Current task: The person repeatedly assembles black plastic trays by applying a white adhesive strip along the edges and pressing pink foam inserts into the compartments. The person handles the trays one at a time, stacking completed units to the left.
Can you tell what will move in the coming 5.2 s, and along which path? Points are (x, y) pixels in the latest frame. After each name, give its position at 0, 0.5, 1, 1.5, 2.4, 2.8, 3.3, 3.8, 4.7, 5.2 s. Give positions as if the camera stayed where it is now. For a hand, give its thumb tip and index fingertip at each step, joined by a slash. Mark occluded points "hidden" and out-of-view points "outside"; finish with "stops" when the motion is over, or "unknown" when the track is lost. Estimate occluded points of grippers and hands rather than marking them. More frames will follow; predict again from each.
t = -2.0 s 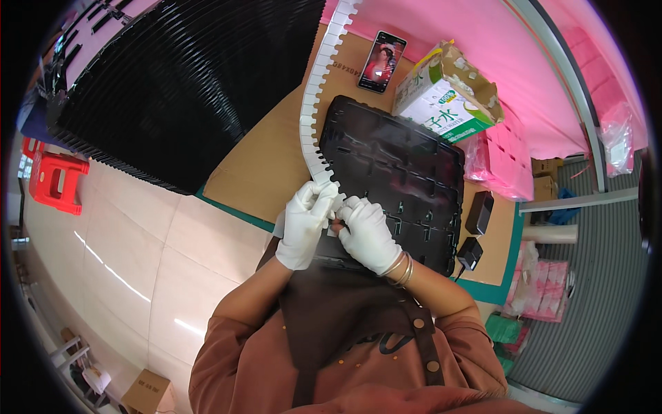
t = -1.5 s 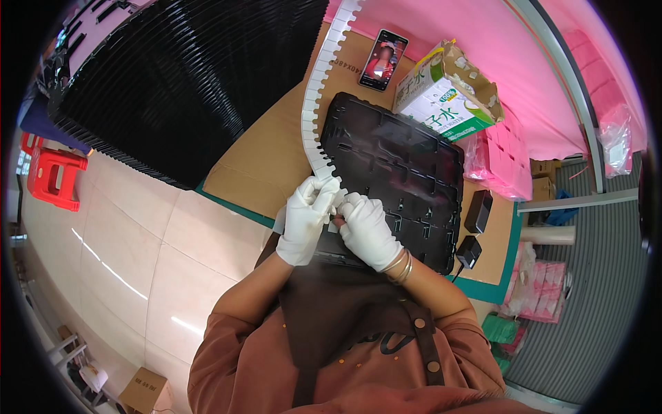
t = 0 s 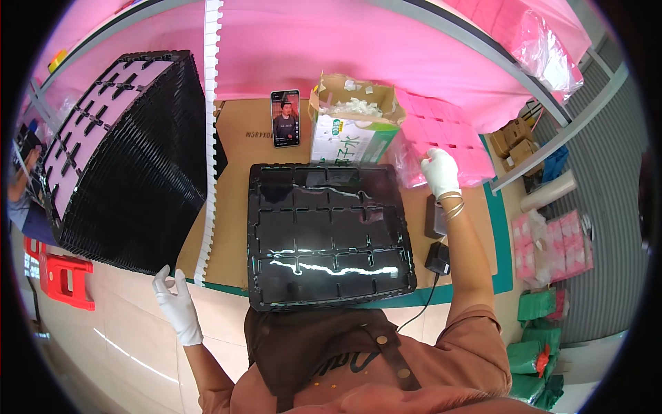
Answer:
black plastic tray: (329, 232) (329, 232) (329, 232) (329, 232) (329, 232) (329, 232) (329, 232) (329, 232) (331, 230) (142, 146)
pink foam insert sheet: (445, 132) (441, 133) (432, 160) (331, 228) (331, 228) (331, 232) (334, 231) (334, 231) (331, 228) (142, 146)
left hand: (179, 274)/(168, 270) (263, 250)/(260, 241) (330, 228)/(356, 246) (295, 246)/(287, 237) (284, 237)/(260, 215) (277, 245)/(248, 213) (249, 242)/(228, 217) (303, 208)/(280, 180) (260, 255)/(244, 252) (73, 274)/(60, 248)
right hand: (421, 159)/(428, 157) (428, 151)/(425, 150) (427, 213)/(422, 212) (349, 283)/(346, 271) (391, 231)/(397, 233) (393, 239)/(401, 228) (412, 232)/(418, 221) (379, 164)/(373, 165) (411, 244)/(415, 241) (438, 252)/(424, 238)

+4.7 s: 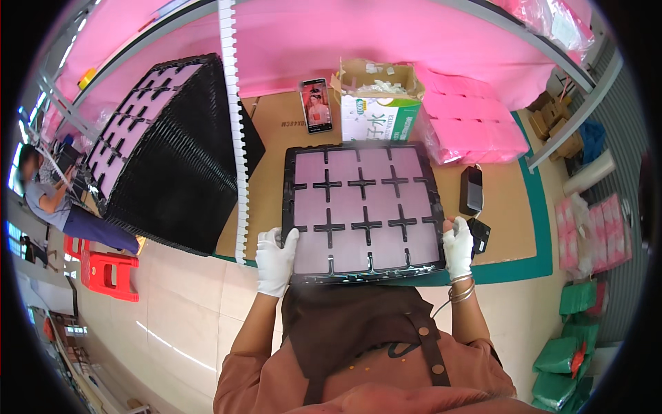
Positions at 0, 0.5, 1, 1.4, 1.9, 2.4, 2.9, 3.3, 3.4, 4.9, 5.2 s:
white strip of adhesive tabs: (237, 129) (237, 129) (237, 129) (237, 129) (242, 141) (250, 126) (247, 132) (257, 126) (259, 127) (257, 134) (248, 128)
black plastic tray: (364, 209) (179, 133) (139, 116) (140, 121) (131, 125) stops
pink foam insert sheet: (364, 207) (180, 132) (139, 115) (140, 120) (131, 124) stops
small white adhesive tab: hidden hidden hidden hidden hidden hidden (294, 198) (311, 168) (311, 174) (304, 173) (304, 173)
left hand: (295, 234)/(281, 232) (114, 239)/(104, 223) (97, 189)/(98, 193) (98, 186)/(102, 182) (238, 239)/(233, 236) (258, 220)/(264, 221) (269, 223)/(274, 222) (286, 224)/(290, 227) (286, 226)/(289, 227) (287, 215)/(291, 219) (286, 217)/(289, 221)
right hand: (445, 222)/(449, 220) (462, 221)/(451, 210) (409, 238)/(406, 234) (391, 237)/(389, 234) (372, 238)/(368, 234) (284, 241)/(286, 239) (304, 195)/(309, 193) (313, 173)/(318, 166) (312, 171)/(319, 162) (426, 160)/(425, 158) (416, 169)/(416, 164)

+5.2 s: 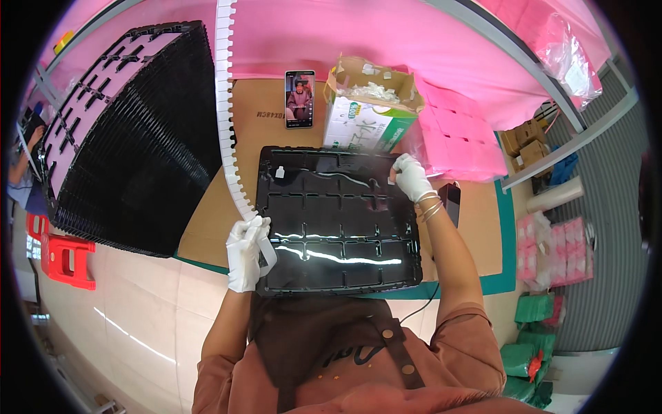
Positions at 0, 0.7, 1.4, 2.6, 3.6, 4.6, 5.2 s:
white strip of adhesive tabs: (224, 116) (239, 121) (220, 142) (225, 142) (214, 140) stops
small white adhesive tab: hidden hidden (292, 254) (283, 271) stops
left hand: (257, 220)/(260, 224) (271, 222)/(275, 225) (254, 218)/(258, 216) (257, 223)/(262, 217) (255, 229)/(258, 226) stops
right hand: (395, 178)/(396, 173) (314, 227)/(318, 217) (301, 250)/(305, 246) (280, 252)/(281, 248) (411, 260)/(411, 248) (404, 260)/(405, 254) (408, 262)/(410, 260)

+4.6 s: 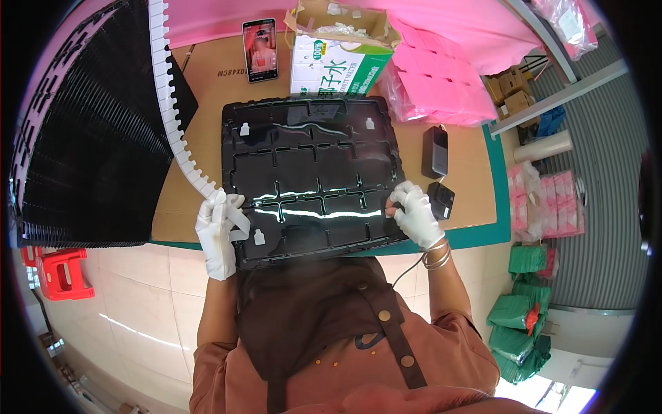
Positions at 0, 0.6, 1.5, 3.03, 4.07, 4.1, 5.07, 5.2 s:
white strip of adhesive tabs: (168, 109) (169, 110) (169, 108) (168, 96) (184, 91) (183, 93) (185, 96) (186, 98)
left hand: (222, 196)/(225, 192) (220, 197)/(225, 191) (225, 197)/(229, 195) (228, 199)/(232, 197) (241, 198)/(244, 194) stops
right hand: (392, 213)/(392, 205) (397, 214)/(398, 212) (407, 185)/(410, 182) (379, 126)/(377, 125) (273, 123)/(258, 122) (273, 124)/(258, 123) (264, 128)/(263, 129) (266, 130)/(263, 131)

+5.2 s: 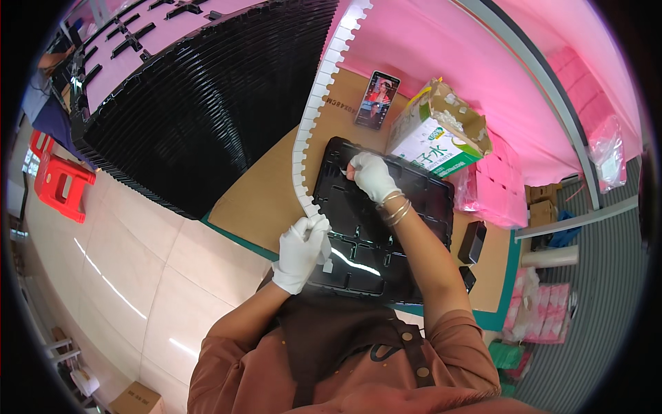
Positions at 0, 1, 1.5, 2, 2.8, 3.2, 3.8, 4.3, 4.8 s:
white strip of adhesive tabs: (311, 112) (302, 139) (301, 140) (303, 141) (349, 101) stops
pink foam insert sheet: hidden hidden hidden hidden (498, 167) (515, 183) (387, 235) (381, 231) (388, 230)
left hand: (324, 225)/(325, 226) (322, 221)/(325, 223) (324, 221)/(326, 221) (324, 222)/(326, 221) (249, 209)/(231, 194) (409, 231)/(403, 224) (350, 230)/(345, 218) (337, 209)/(329, 194) (346, 200)/(337, 178)
right hand: (355, 173)/(352, 173) (347, 269)/(337, 266) (331, 266)/(336, 261) (339, 273)/(339, 273) (504, 175)/(511, 181) (497, 206)/(495, 194) (431, 256)/(439, 247) (426, 234)/(432, 238) (433, 236)/(441, 231)

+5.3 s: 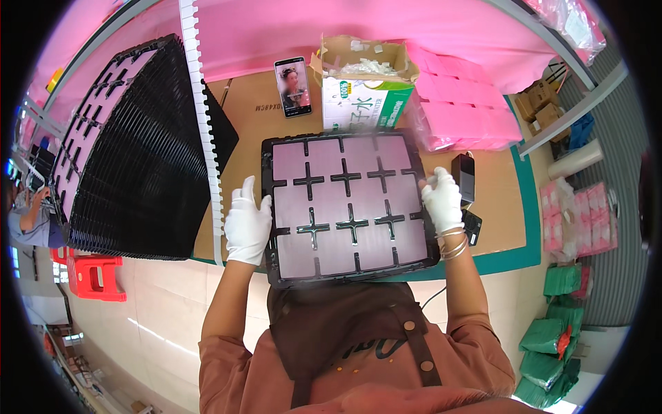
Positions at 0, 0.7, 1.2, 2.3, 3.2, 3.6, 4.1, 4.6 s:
white strip of adhesive tabs: (205, 130) (205, 130) (205, 130) (205, 130) (223, 112) (216, 122) (244, 106) (225, 118)
black plastic tray: (349, 205) (349, 205) (348, 203) (98, 111) (97, 119) stops
pink foam insert sheet: (349, 205) (349, 205) (348, 201) (98, 110) (97, 118) stops
left hand: (266, 199)/(250, 180) (316, 240)/(303, 206) (277, 245)/(264, 236) (62, 207)/(64, 212) (241, 206)/(244, 214) (257, 206)/(260, 215) (270, 206)/(272, 209) (262, 210)/(263, 213)
right hand: (425, 183)/(434, 173) (412, 200)/(410, 201) (432, 222)/(438, 215) (393, 239)/(390, 237) (334, 222)/(334, 224) (276, 232)/(279, 229) (299, 160)/(299, 158) (288, 167)/(295, 156)

